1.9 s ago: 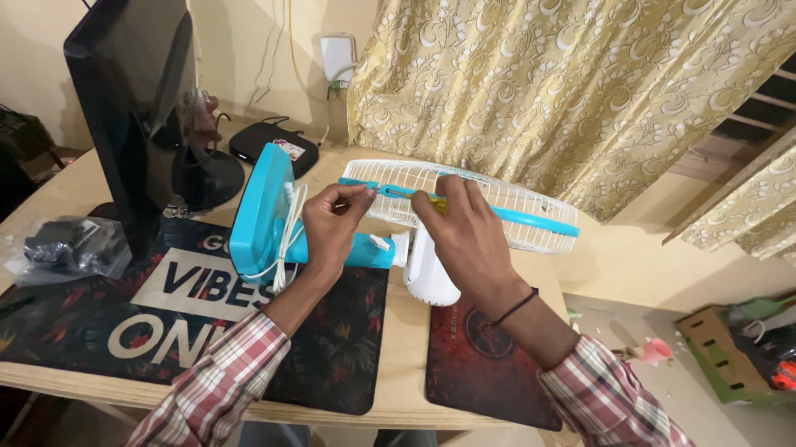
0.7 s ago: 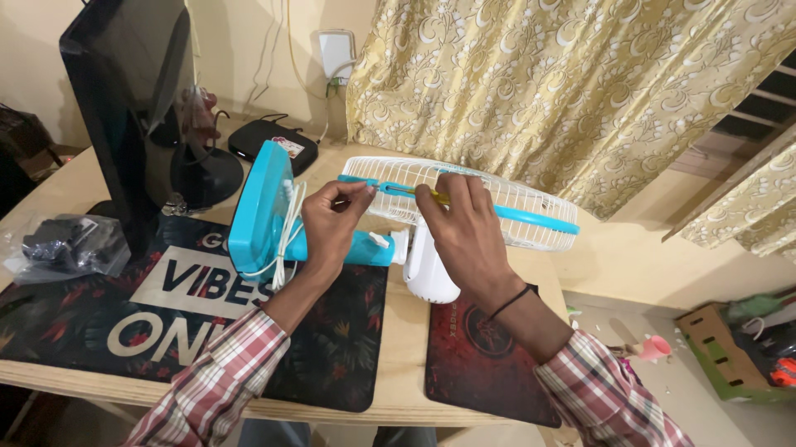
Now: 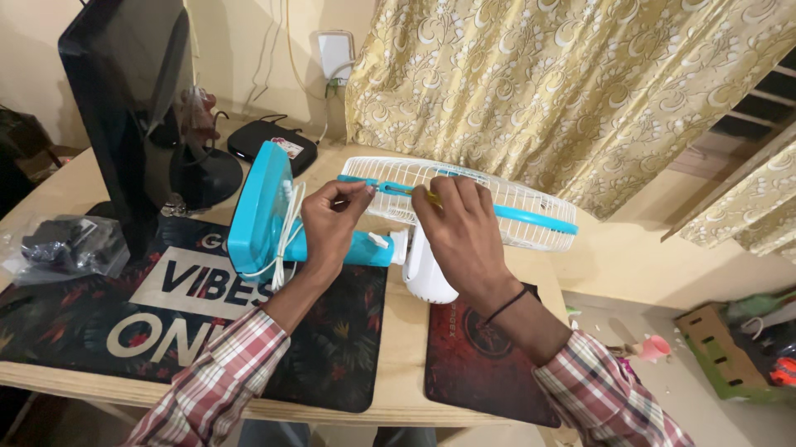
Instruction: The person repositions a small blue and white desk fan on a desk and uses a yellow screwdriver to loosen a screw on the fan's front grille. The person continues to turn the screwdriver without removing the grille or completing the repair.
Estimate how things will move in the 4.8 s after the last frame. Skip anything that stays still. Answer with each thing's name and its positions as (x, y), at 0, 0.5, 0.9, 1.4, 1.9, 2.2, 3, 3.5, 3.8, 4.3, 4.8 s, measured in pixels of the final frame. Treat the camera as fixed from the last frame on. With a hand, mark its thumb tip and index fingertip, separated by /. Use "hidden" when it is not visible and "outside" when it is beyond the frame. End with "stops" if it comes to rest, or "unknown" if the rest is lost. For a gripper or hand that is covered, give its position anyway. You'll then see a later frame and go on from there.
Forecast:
yellow screwdriver: (432, 196) (434, 197) (385, 198) (379, 200) (396, 210) (422, 213) (449, 211) (499, 201) (488, 219) (486, 214) (483, 210)
left hand: (371, 191)/(368, 186) (370, 190)/(367, 186) (370, 195)/(366, 183) (374, 191)/(363, 183) (386, 199)/(370, 168) (403, 201)/(404, 180) (434, 204)/(437, 185) (426, 205)/(429, 191) (425, 201)/(427, 192) (423, 201)/(412, 181) (418, 201)/(410, 199)
right hand: (429, 217)/(421, 189) (440, 205)/(432, 181) (385, 203)/(383, 174) (380, 198)/(381, 188) (395, 201)/(391, 188) (426, 206)/(413, 188) (450, 205)/(442, 186) (496, 210)/(506, 185) (498, 235)/(497, 206) (494, 227)/(492, 199) (495, 225)/(487, 196)

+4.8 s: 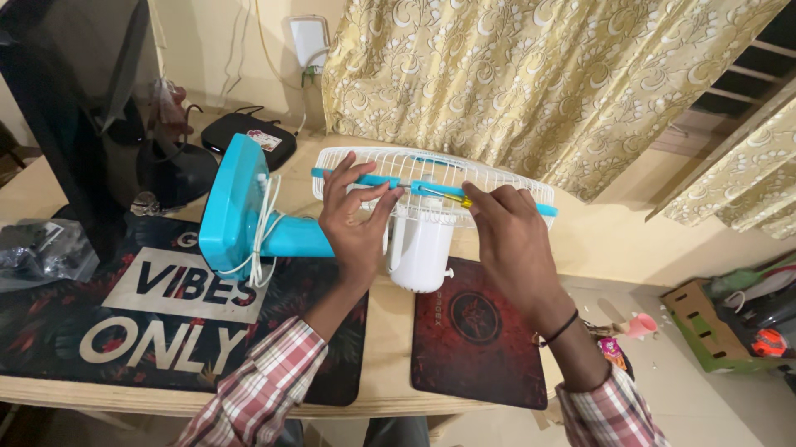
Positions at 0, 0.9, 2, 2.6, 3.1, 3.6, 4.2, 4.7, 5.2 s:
right hand: (476, 214)/(466, 185) (474, 216)/(472, 203) (469, 211)/(468, 210) (464, 210)/(468, 203) (471, 218)/(473, 213) (470, 216)/(470, 214) (467, 195)/(475, 195) (461, 208)/(468, 199) (469, 211)/(468, 196)

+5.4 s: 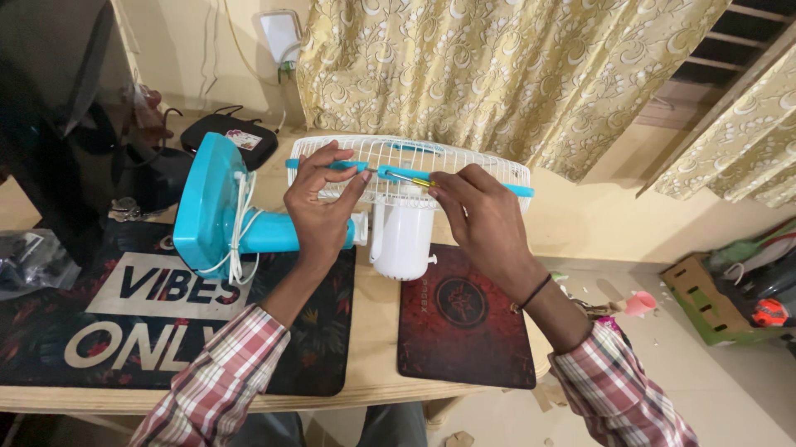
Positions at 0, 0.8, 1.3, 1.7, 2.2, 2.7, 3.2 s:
yellow screwdriver: (427, 184) (425, 183) (414, 179) (411, 176) (423, 175) (428, 179) (435, 184)
right hand: (435, 192)/(434, 179) (425, 194)/(427, 173) (436, 192)/(422, 182) (438, 195)/(418, 174) (427, 189)/(415, 170) (439, 194)/(431, 179) (433, 193)/(436, 180)

